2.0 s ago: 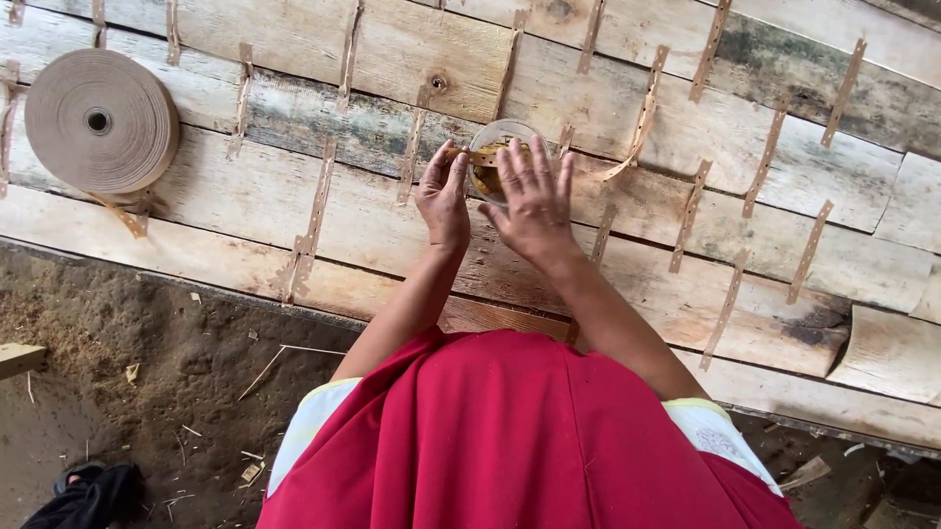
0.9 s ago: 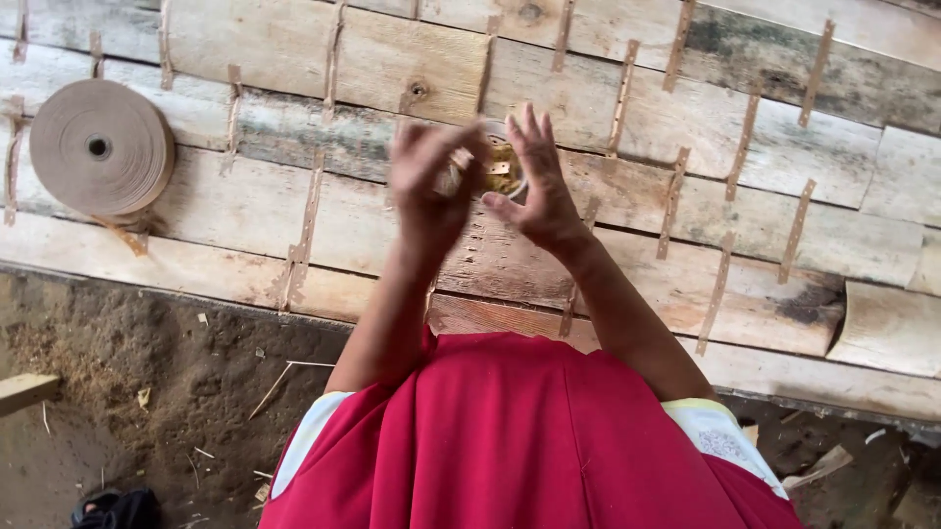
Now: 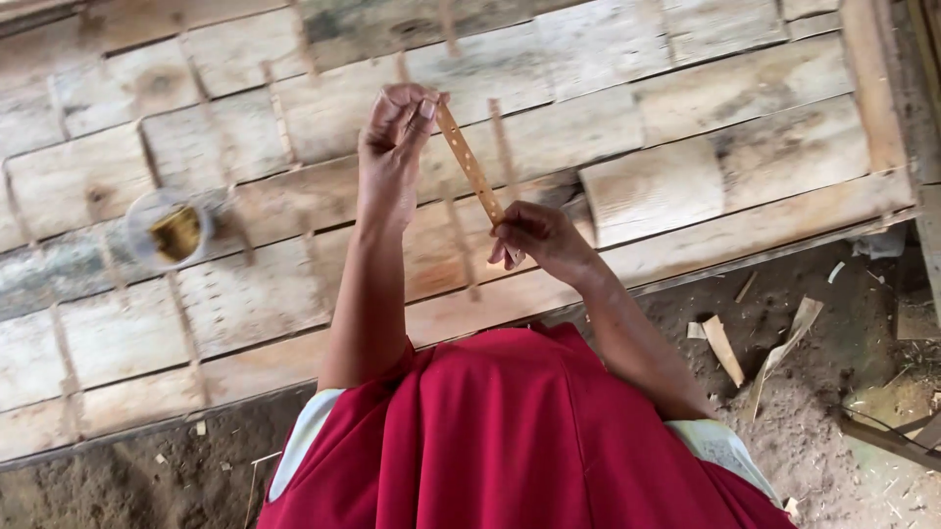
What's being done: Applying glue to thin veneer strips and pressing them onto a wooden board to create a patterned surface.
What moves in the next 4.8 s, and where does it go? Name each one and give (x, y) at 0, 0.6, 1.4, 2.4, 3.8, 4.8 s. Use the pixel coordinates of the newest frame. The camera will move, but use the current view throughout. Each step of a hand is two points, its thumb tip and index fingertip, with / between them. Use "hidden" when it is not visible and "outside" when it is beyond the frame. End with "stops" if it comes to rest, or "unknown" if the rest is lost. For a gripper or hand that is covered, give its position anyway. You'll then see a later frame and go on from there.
perforated brown tape strip: (468, 162) (569, 114) (532, 96) (531, 85) (539, 109) (537, 94)
left hand: (433, 110)/(431, 101) (542, 52)/(538, 47) (515, 69)/(511, 60) (506, 63)/(520, 52) (542, 147)/(539, 104) (547, 168)/(536, 89)
right hand: (501, 234)/(499, 236) (576, 171)/(572, 177) (536, 151)/(536, 158) (538, 151)/(537, 157) (535, 173)/(541, 190) (590, 43)/(602, 47)

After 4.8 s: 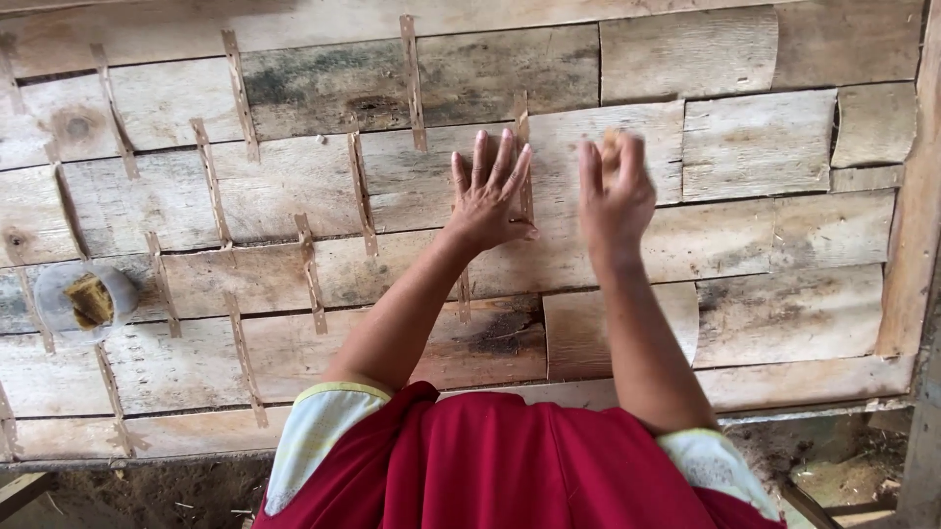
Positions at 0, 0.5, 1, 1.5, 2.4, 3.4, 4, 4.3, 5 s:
short perforated brown tape strip: (612, 147) (627, 87) (629, 71) (582, 205) (581, 315) (548, 334) (571, 337) (574, 333) (567, 320)
left hand: (529, 235)/(529, 146) (531, 229)/(519, 141) (533, 227)/(511, 129) (554, 219)/(564, 143) (577, 292)/(576, 282) (549, 315)/(547, 310) (573, 329)/(576, 322) (580, 295)/(570, 290) (567, 274)/(568, 265)
right hand: (590, 140)/(606, 143) (506, 101)/(557, 68) (508, 119)/(563, 75) (537, 235)/(568, 202) (585, 357)/(582, 345) (579, 339)/(596, 307) (561, 374)/(565, 358) (574, 370)/(571, 358) (571, 370)/(572, 358)

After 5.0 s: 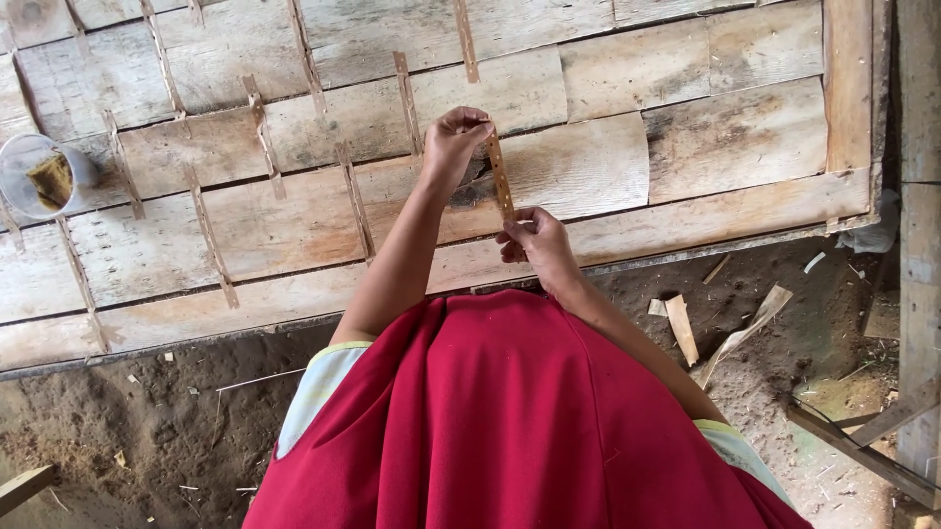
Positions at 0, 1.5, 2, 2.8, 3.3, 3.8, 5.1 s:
short perforated brown tape strip: (500, 179) (492, 178) (498, 193) (499, 207) (496, 213) (466, 184) (466, 184)
left hand: (491, 129)/(491, 121) (486, 138)/(473, 101) (499, 176)/(498, 141) (505, 197)/(501, 143) (506, 207)/(501, 143) (505, 216)/(477, 140) (494, 211)/(486, 135)
right hand: (506, 223)/(511, 218) (500, 228)/(523, 191) (504, 228)/(522, 194) (501, 234)/(520, 192) (500, 240)/(524, 194) (490, 180)/(512, 149) (488, 184)/(513, 150)

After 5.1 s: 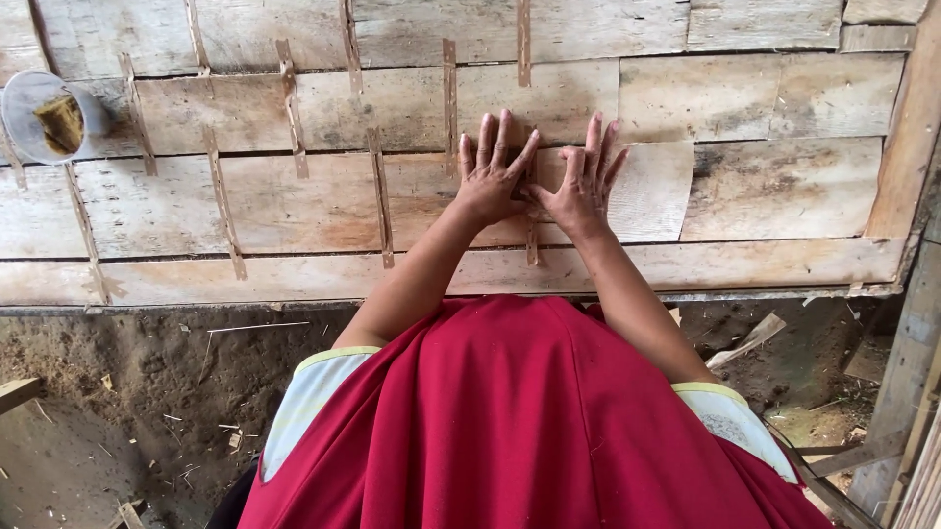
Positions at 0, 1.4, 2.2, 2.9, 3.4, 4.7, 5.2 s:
left hand: (527, 213)/(534, 133) (537, 188)/(519, 97) (537, 200)/(516, 108) (538, 199)/(533, 114) (536, 167)/(532, 95) (618, 202)/(636, 164) (548, 199)/(565, 157)
right hand: (526, 184)/(562, 154) (537, 218)/(570, 188) (526, 127)/(563, 118) (534, 164)/(565, 121) (514, 209)/(553, 145) (626, 202)/(619, 196) (599, 192)/(596, 186)

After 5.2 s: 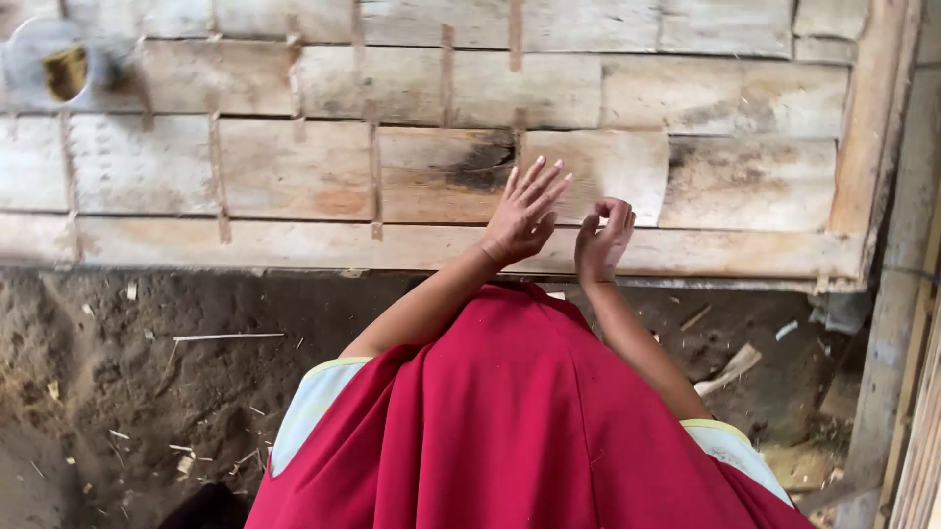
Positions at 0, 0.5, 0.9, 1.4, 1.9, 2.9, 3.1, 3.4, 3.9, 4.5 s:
long curled tape strip: hidden hidden hidden hidden hidden hidden hidden hidden (120, 131) outside
left hand: (550, 218)/(572, 178) (320, 250)/(314, 223) (205, 251)/(183, 224) (60, 219)/(2, 191) outside outside outside outside/(11, 187) (1, 238)/(48, 199) (17, 200)/(65, 191)
right hand: (595, 216)/(594, 208) (324, 212)/(323, 208) (222, 225)/(212, 213) (59, 185)/(47, 173) outside outside outside (8, 126)/outside (259, 124)/(259, 136) (84, 124)/(138, 146)

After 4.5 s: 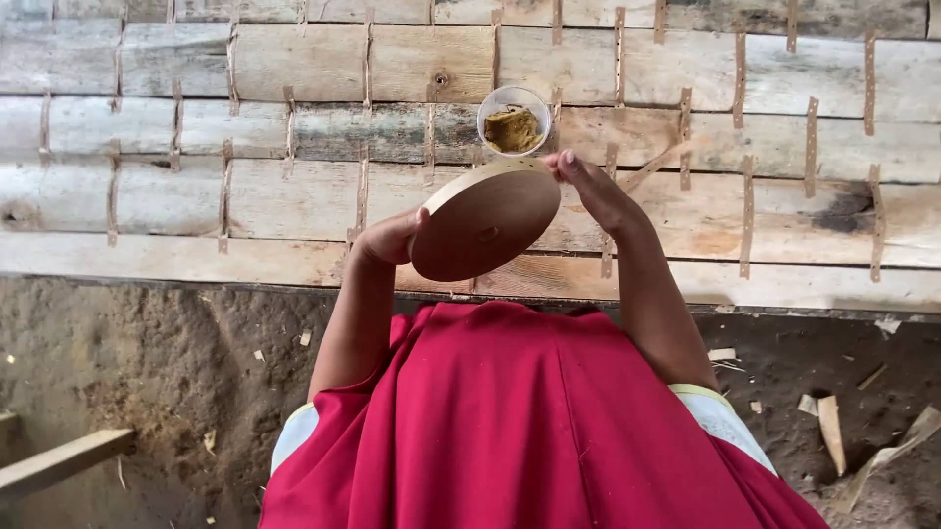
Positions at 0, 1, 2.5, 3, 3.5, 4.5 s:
large brown tape roll: (487, 223) (480, 208) (466, 206) (453, 207) (446, 203) (440, 186)
long curled tape strip: (657, 162) (743, 221) stops
pale perforated tape strip: hidden hidden (537, 241) (530, 255) (523, 271) (583, 224)
left hand: (428, 210)/(461, 204) (426, 199)/(455, 208) (474, 236)/(483, 205) (500, 245)/(483, 201) (493, 232)/(473, 188) (484, 243)/(470, 175)
right hand: (563, 145)/(536, 168) (563, 164)/(524, 213) (547, 216)/(530, 191) (503, 222)/(525, 223) (499, 224)/(510, 230) (588, 142)/(597, 151)

